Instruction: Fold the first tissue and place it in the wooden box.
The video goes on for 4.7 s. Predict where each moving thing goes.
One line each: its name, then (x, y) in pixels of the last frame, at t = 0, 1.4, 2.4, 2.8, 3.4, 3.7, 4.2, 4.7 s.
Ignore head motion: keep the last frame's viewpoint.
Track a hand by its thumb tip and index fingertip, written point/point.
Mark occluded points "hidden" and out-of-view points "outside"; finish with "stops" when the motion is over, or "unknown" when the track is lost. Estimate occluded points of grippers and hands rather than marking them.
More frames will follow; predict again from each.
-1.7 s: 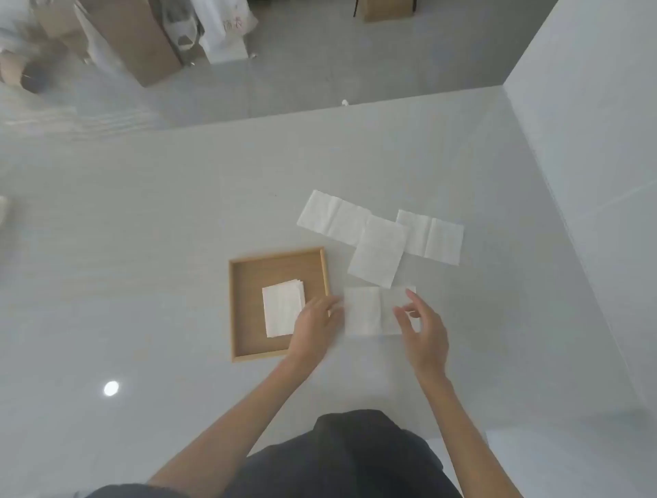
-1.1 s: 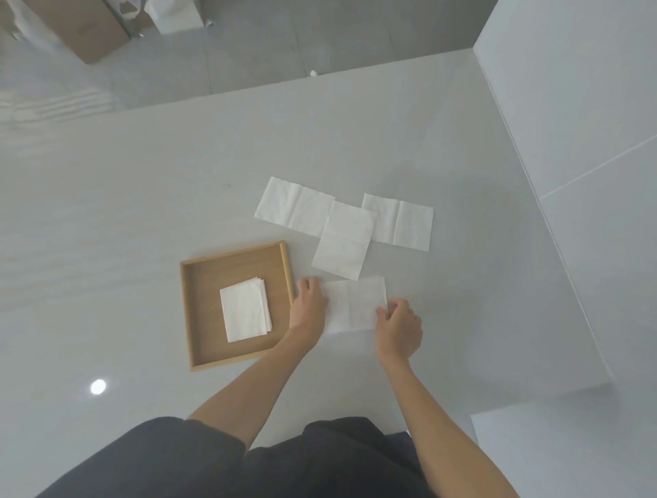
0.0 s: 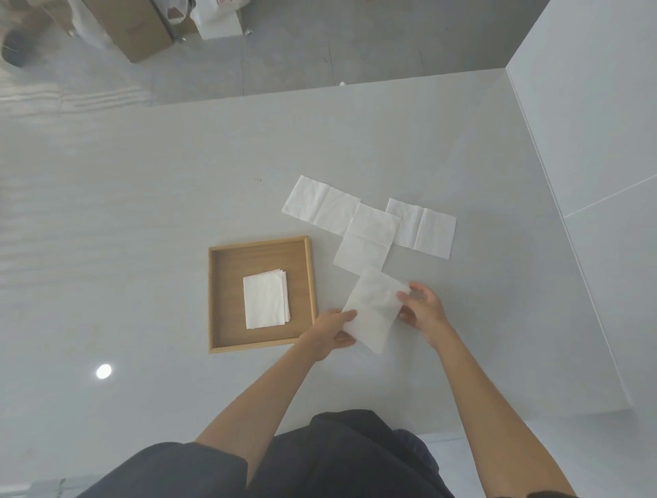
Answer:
white paper tissue: (375, 309) (340, 280) (336, 291) (306, 282) (250, 302) (255, 309) (258, 299) (259, 294)
left hand: (355, 317)/(357, 320) (323, 290)/(336, 276) (292, 274)/(320, 280) (265, 282)/(288, 297) (241, 290)/(256, 299) (242, 301)/(253, 306) (246, 294)/(250, 304) (243, 293)/(238, 286)
right hand: (398, 295)/(406, 287) (367, 278)/(346, 280) (351, 276)/(348, 272) (318, 253)/(315, 251) (263, 273)/(264, 280) (270, 301)/(276, 295) (275, 295)/(277, 288) (284, 288)/(290, 272)

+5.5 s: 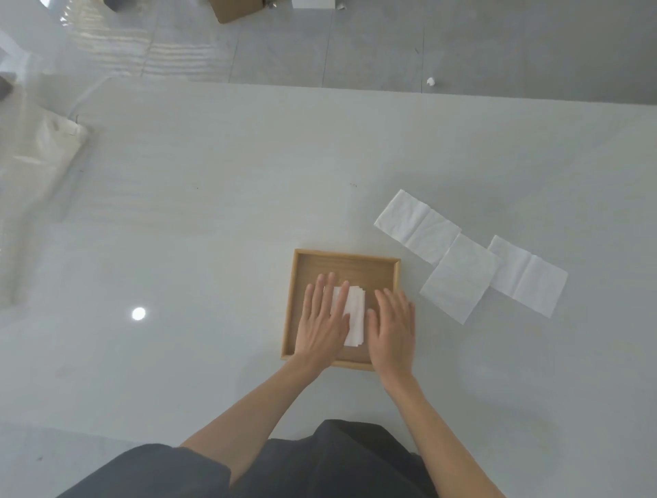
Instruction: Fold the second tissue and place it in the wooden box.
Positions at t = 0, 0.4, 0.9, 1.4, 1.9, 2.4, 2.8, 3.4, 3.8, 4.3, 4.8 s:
white paper tissue: (460, 278) (460, 278) (463, 277) (465, 294) (425, 333) (392, 349) (376, 362) (354, 338) (367, 336) (337, 326) (337, 316)
left hand: (344, 315)/(342, 285) (442, 273)/(442, 276) (440, 271)/(431, 271) (450, 296)/(461, 292) (405, 317)/(404, 317) (360, 339)/(373, 327) (334, 334)/(355, 347) (284, 332)/(309, 323) (355, 330)/(360, 336) (322, 306)/(331, 318) (323, 299)/(317, 310)
right hand: (375, 312)/(381, 295) (506, 287)/(502, 289) (482, 292)/(478, 292) (486, 298)/(487, 294) (446, 315)/(437, 312) (421, 336)/(405, 327) (416, 339)/(397, 335) (364, 316)/(344, 273) (354, 303)/(335, 270) (355, 325)/(355, 325) (353, 316)/(358, 312)

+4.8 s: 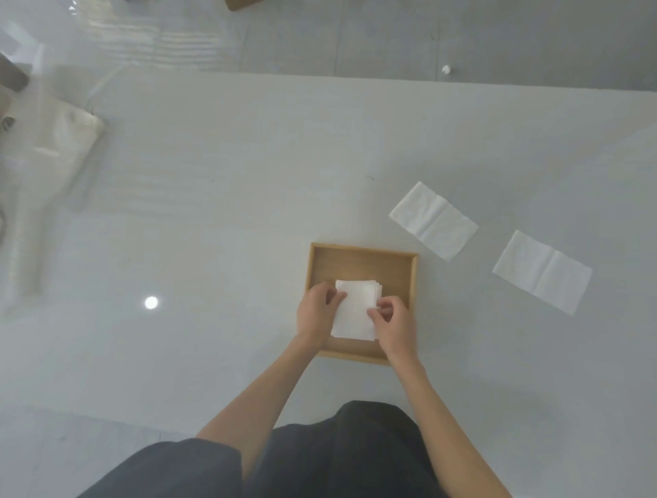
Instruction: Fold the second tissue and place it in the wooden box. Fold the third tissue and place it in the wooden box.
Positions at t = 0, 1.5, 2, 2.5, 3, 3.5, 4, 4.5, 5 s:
white paper tissue: (433, 221) (433, 221) (432, 218) (434, 219) (396, 309) (386, 323) (390, 310) (387, 301) (381, 321)
left hand: (340, 293)/(334, 304) (417, 205)/(410, 201) (402, 204)/(395, 205) (397, 212)/(394, 211) (337, 269)/(394, 267) (376, 309)/(392, 302) (360, 288)/(392, 290) (365, 292)/(389, 295) (326, 294)/(370, 305)
right hand: (371, 310)/(376, 307) (492, 240)/(487, 242) (467, 232)/(468, 233) (474, 221)/(489, 203) (421, 345)/(432, 313) (416, 375)/(404, 363) (419, 306)/(422, 316) (423, 291)/(415, 294) (409, 301)/(399, 294)

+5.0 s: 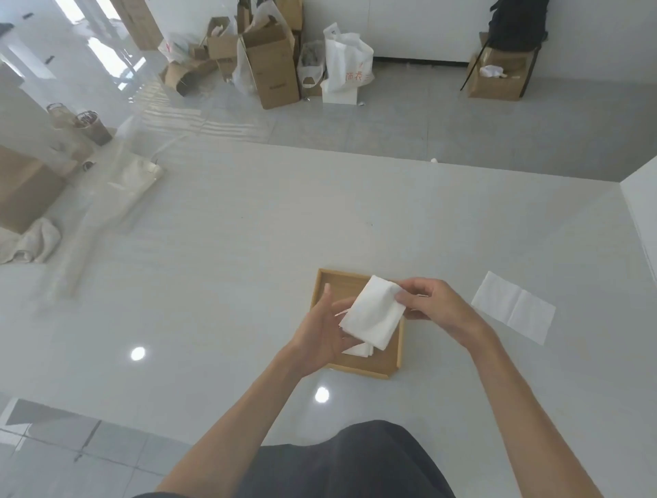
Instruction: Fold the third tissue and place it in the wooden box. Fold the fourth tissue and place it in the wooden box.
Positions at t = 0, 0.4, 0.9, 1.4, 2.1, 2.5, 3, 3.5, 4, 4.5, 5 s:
white paper tissue: (375, 312) (370, 309) (353, 329) (352, 333) (349, 334) (349, 334) (349, 334) (349, 334) (349, 334) (349, 334) hidden
white paper tissue: (513, 307) (513, 307) (513, 307) (513, 307) (513, 307) (513, 307) (513, 307) (501, 303) (424, 300) (363, 303) (368, 327)
left hand: (333, 285)/(366, 301) (356, 307)/(353, 311) (337, 323)/(332, 329) (338, 324)/(336, 327) (350, 338)/(350, 306) (378, 310)/(378, 301) (489, 290)/(475, 287) (468, 295)/(469, 294) (400, 282)/(399, 278) (339, 280)/(342, 277) (349, 304)/(355, 298)
right hand: (397, 296)/(389, 292) (387, 279)/(376, 282) (368, 328)/(376, 308) (366, 338)/(363, 333) (359, 340)/(375, 318) (459, 321)/(459, 317) (560, 309)/(556, 311) (533, 310)/(532, 308) (449, 319)/(460, 305) (412, 349)/(384, 325) (400, 337)/(391, 337)

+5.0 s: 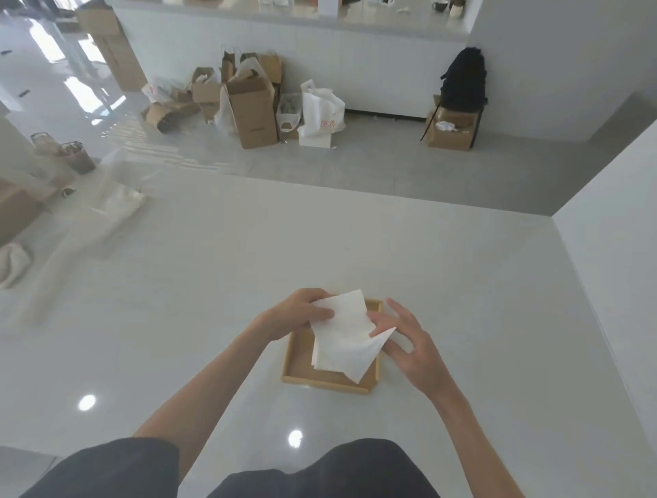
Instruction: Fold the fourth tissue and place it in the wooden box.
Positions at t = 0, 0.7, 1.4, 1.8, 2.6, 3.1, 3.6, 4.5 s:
white paper tissue: (349, 334) (357, 333) (365, 335) (361, 328) (343, 334) (333, 347) stops
left hand: (331, 315)/(336, 310) (334, 327)/(345, 307) (348, 300)/(356, 306) (354, 315)/(354, 308) (334, 327)/(336, 334) (319, 340)/(318, 342) (318, 337)/(315, 341) (327, 359)/(325, 322)
right hand: (378, 340)/(370, 339) (377, 321)/(375, 318) (382, 321)/(378, 318) (378, 321)/(387, 306) (362, 327)/(359, 328) (349, 344)/(350, 344) (345, 341)/(350, 339) (333, 364)/(347, 334)

